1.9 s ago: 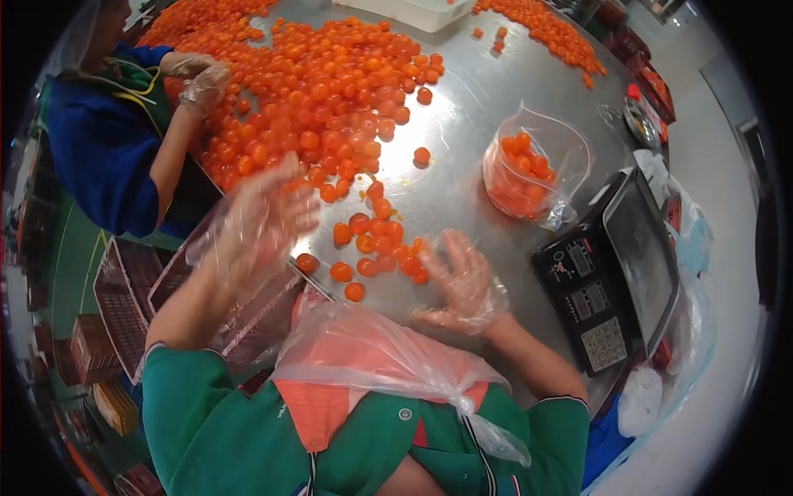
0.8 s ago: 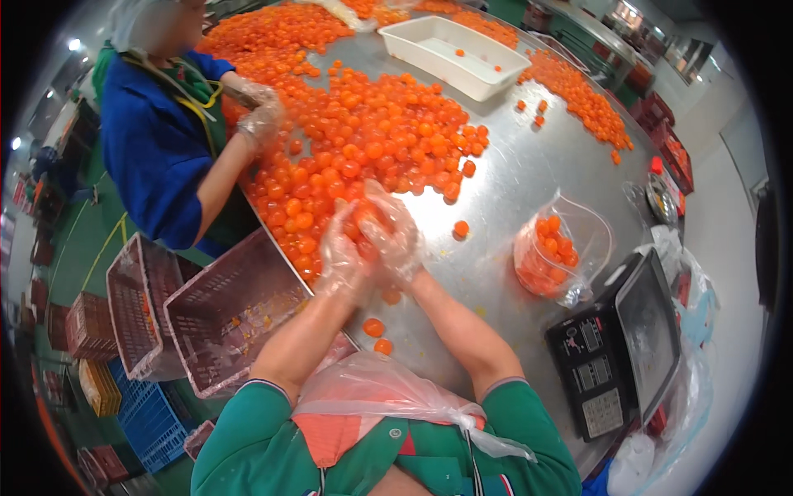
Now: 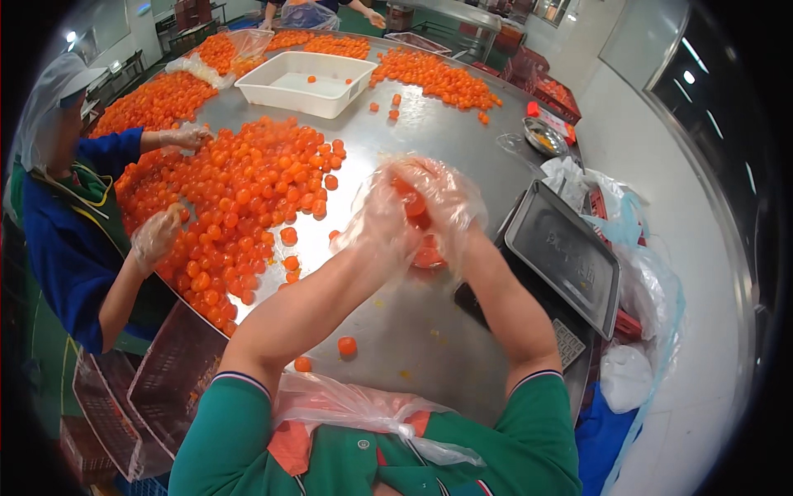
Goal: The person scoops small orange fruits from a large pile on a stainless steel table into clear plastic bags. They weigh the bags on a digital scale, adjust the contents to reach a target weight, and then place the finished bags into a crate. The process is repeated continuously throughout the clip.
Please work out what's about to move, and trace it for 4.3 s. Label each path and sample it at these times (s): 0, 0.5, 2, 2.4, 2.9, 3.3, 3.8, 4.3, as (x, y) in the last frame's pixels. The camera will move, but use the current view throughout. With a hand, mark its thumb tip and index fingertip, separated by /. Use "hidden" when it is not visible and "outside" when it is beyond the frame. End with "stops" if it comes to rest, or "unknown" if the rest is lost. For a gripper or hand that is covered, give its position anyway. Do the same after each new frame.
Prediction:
clear plastic bag of orange fruits: (424, 243) (424, 243) (424, 243) (424, 243) (424, 243) (424, 243) (424, 243) (435, 227)
handful of orange fruits: hidden hidden (273, 242) (250, 253) (294, 232) (424, 182) hidden hidden
left hand: (390, 163)/(421, 162) (406, 159)/(410, 165) (233, 244)/(256, 239) (227, 238)/(249, 225) (263, 217)/(288, 196) (414, 155)/(431, 157) (403, 183)/(380, 169) (408, 220)/(405, 233)
right hand: (404, 165)/(397, 167) (448, 172)/(444, 167) (281, 224)/(303, 178) (248, 249)/(256, 224) (287, 236)/(296, 202) (431, 156)/(431, 149) (478, 185)/(494, 175) (463, 211)/(469, 218)

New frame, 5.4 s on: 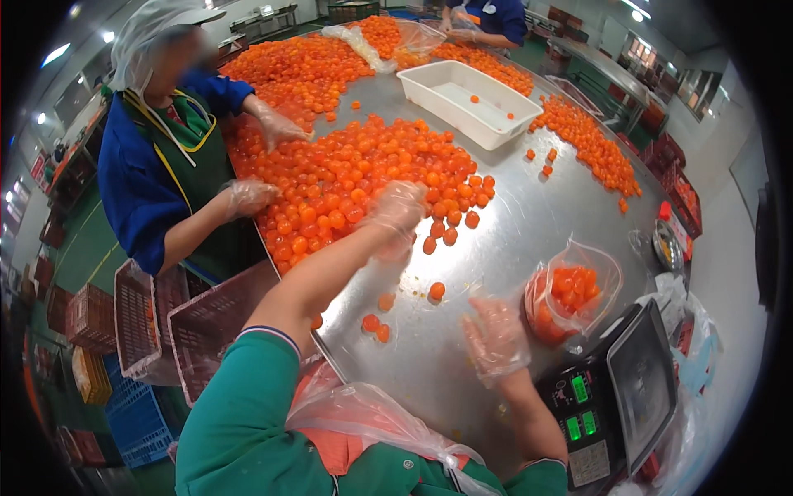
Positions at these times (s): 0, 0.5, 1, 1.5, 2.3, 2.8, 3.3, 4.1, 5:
small orange fruit: hidden hidden (414, 322) (406, 336) (391, 341) (249, 341) hidden hidden hidden
left hand: (423, 202)/(421, 201) (437, 227)/(441, 224) (410, 330)/(417, 309) (396, 347)/(402, 325) (380, 350)/(391, 334) (237, 327)/(246, 321) (277, 325)/(276, 326) (391, 306)/(388, 315) (390, 307)/(388, 314)
right hand: (472, 323)/(477, 303) (465, 323)/(465, 310) (446, 321)/(447, 311) (417, 339)/(417, 330) (394, 333)/(395, 329) (330, 315)/(306, 291) (347, 275)/(343, 232) (430, 267)/(445, 226) (429, 268)/(444, 227)

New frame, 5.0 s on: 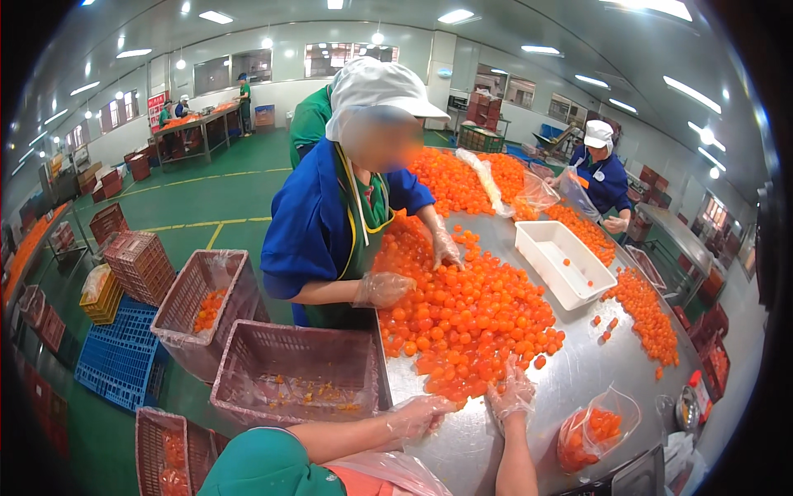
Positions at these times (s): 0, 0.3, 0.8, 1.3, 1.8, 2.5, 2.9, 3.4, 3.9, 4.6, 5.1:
left hand: (456, 406)/(450, 411) (457, 405)/(449, 413) (457, 403)/(447, 413) (456, 406)/(449, 412) (449, 407)/(440, 413) (454, 404)/(444, 411) (458, 409)/(449, 417) (456, 406)/(448, 412) (454, 409)/(450, 414) (450, 409)/(449, 414) (428, 398)/(428, 405)
right hand: (490, 389)/(515, 360) (490, 390)/(514, 361) (489, 388)/(513, 361) (490, 389)/(513, 360) (487, 390)/(508, 363) (487, 384)/(510, 357) (492, 388)/(514, 361) (490, 388)/(511, 360) (490, 389)/(511, 362) (487, 390)/(510, 361) (504, 369)/(533, 354)

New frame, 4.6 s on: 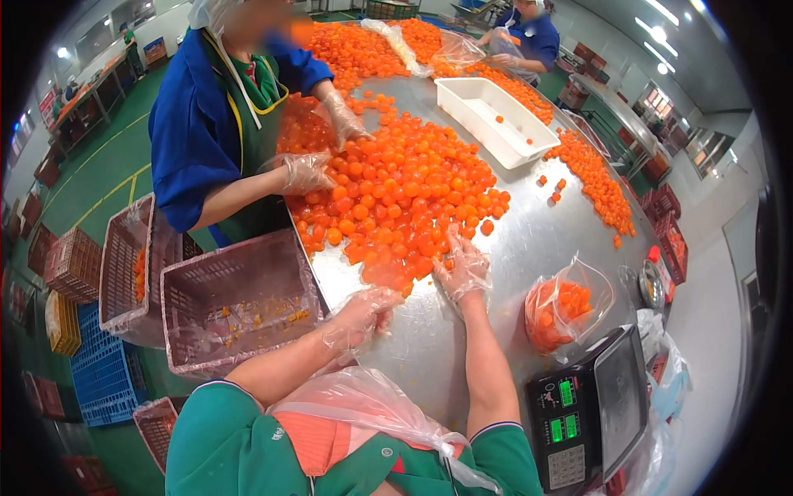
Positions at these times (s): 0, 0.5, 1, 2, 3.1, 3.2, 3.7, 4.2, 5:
handful of orange fruits: hidden (414, 270) (402, 264) (395, 275) (604, 275) (598, 281) hidden hidden hidden
left hand: (398, 298)/(399, 304) (371, 289)/(375, 296) (383, 237)/(413, 244) (389, 250)/(405, 248) (603, 237)/(616, 255) (600, 244)/(611, 263) (593, 219)/(594, 244) (377, 291)/(375, 305) (405, 264)/(412, 274)
right hand: (435, 265)/(454, 229) (449, 240)/(479, 219) (410, 253)/(419, 235) (402, 264)/(407, 251) (616, 267)/(611, 257) (615, 269)/(606, 261) (622, 273)/(605, 268) (474, 288)/(491, 270) (490, 196)/(489, 198)

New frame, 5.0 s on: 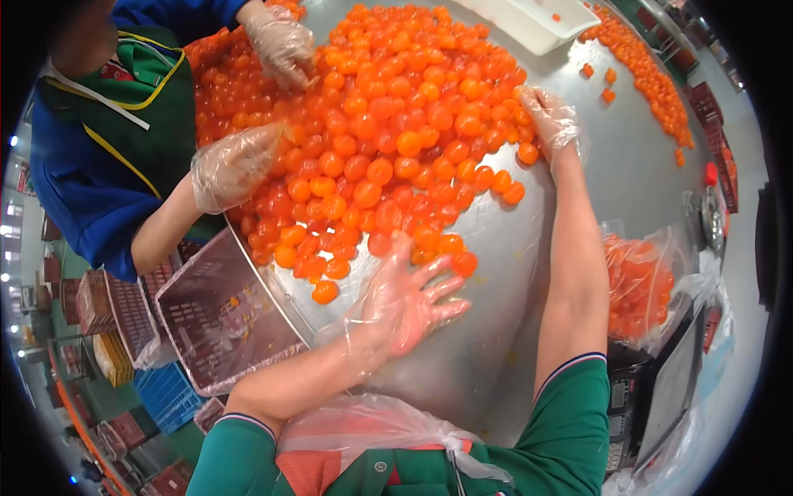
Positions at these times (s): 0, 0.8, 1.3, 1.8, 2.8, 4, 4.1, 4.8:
handful of orange fruits: hidden (431, 249) (438, 270) (572, 306) hidden hidden hidden hidden
left hand: (403, 241)/(420, 241) (400, 213)/(433, 208) (400, 237)/(423, 233) (556, 238)/(596, 246) (669, 259)/(627, 212) (687, 257)/(662, 258) (645, 275)/(617, 261) (369, 281)/(376, 283)
right hand: (519, 97)/(516, 98) (442, 229)/(441, 204) (445, 269)/(449, 248) (586, 327)/(614, 292) (682, 290)/(680, 285) (729, 317)/(741, 301) (690, 342)/(705, 317) (443, 262)/(466, 214)

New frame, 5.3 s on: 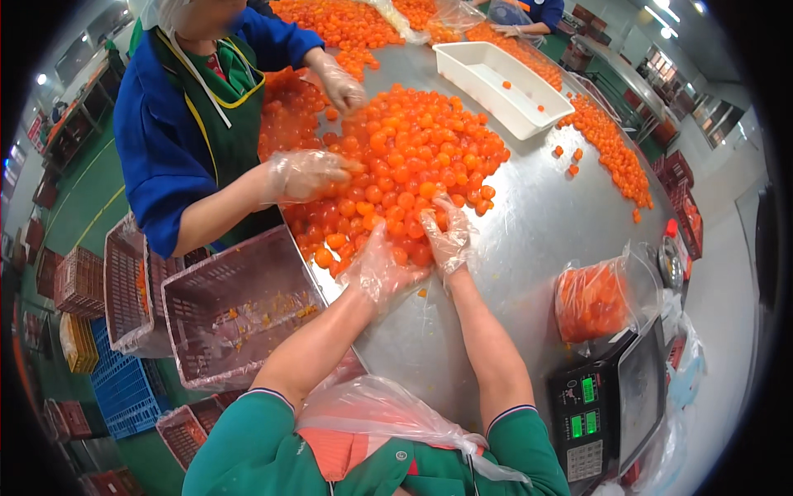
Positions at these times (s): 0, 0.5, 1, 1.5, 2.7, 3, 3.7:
clear plastic bag of orange fruits: (602, 298) (602, 298) (602, 298) (602, 298) (625, 296) (656, 321) (674, 409)
handful of orange fruits: (410, 241) (411, 262) (635, 273) (638, 269) hidden hidden hidden
left hand: (382, 221)/(413, 222) (389, 239)/(408, 234) (633, 220)/(645, 238) (655, 243)/(644, 251) (632, 200)/(625, 206) (706, 175)/(698, 176) (736, 329)/(726, 330)
right hand: (421, 218)/(434, 203) (409, 257)/(419, 240) (639, 267)/(651, 253) (658, 265)/(659, 253) (647, 316)/(642, 314) (739, 328)/(730, 337) unknown

